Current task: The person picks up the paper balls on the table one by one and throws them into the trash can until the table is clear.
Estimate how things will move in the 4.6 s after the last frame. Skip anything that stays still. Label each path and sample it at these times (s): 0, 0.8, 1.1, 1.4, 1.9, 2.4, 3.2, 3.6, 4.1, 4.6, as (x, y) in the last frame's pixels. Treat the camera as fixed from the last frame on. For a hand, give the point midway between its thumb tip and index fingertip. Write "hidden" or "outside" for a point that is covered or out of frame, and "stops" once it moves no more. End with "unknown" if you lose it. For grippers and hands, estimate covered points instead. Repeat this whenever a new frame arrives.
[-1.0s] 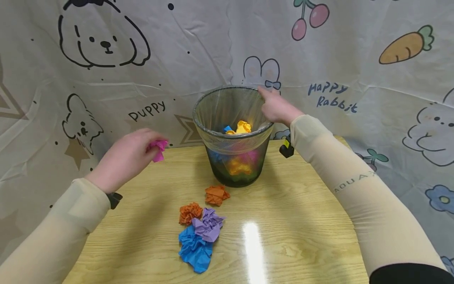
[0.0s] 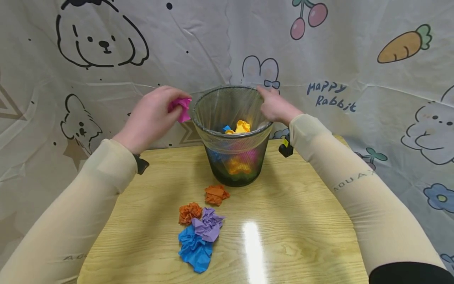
pink paper ball: (182, 108) (223, 110) (226, 111) (214, 127) stops
left hand: (183, 105) (223, 107) (227, 107) (226, 100) (215, 99) unknown

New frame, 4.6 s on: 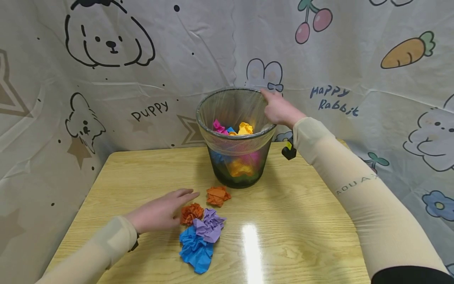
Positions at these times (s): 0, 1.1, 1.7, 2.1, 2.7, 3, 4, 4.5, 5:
orange paper ball: (192, 213) (195, 215) (195, 216) (193, 216) (188, 209) (181, 199) (167, 164) (165, 145) (166, 130)
left hand: (187, 201) (198, 212) (195, 211) (195, 211) (188, 204) (181, 196) (168, 161) (167, 143) (168, 128)

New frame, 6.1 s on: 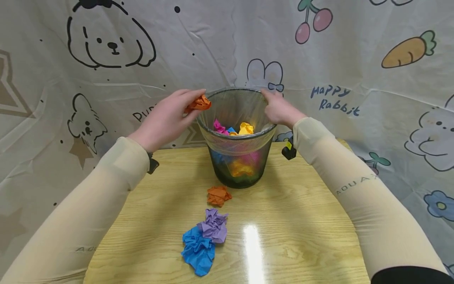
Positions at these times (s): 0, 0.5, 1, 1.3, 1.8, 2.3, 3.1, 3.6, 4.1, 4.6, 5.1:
orange paper ball: (199, 103) (224, 102) (228, 105) (229, 133) stops
left hand: (200, 103) (223, 102) (228, 104) (229, 102) (218, 100) (194, 106) (176, 133) (193, 167) (218, 189) (223, 196) (218, 200)

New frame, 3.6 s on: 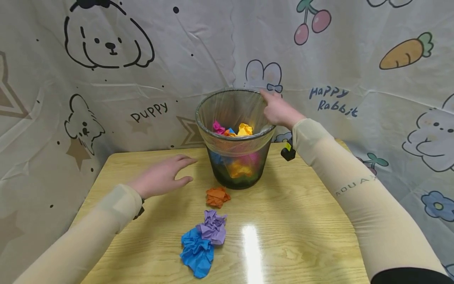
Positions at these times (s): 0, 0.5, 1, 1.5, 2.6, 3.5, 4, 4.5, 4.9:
orange paper ball: (218, 197) (218, 197) (221, 198) (218, 201) (211, 198) (185, 167) (170, 151) (167, 130) (177, 109)
left hand: (192, 168) (217, 190) (222, 197) (217, 201) (211, 198) (186, 166) (175, 151) (170, 131) (179, 109)

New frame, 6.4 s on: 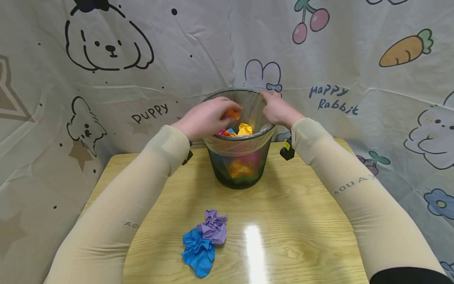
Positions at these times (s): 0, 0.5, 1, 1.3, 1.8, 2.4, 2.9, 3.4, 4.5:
orange paper ball: (233, 114) (245, 129) hidden hidden hidden hidden hidden hidden hidden
left hand: (232, 116) (232, 112) (221, 112) (219, 119) (223, 150) (230, 186) (225, 216) (224, 224) (215, 221)

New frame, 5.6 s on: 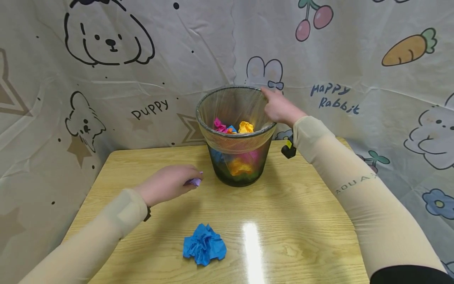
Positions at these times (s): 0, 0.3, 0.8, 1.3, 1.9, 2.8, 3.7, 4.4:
purple paper ball: (194, 181) (186, 170) (175, 156) (168, 142) (170, 118) (204, 99) (233, 107) (237, 111)
left hand: (195, 184) (189, 171) (178, 159) (172, 143) (175, 120) (207, 102) (233, 110) (237, 113)

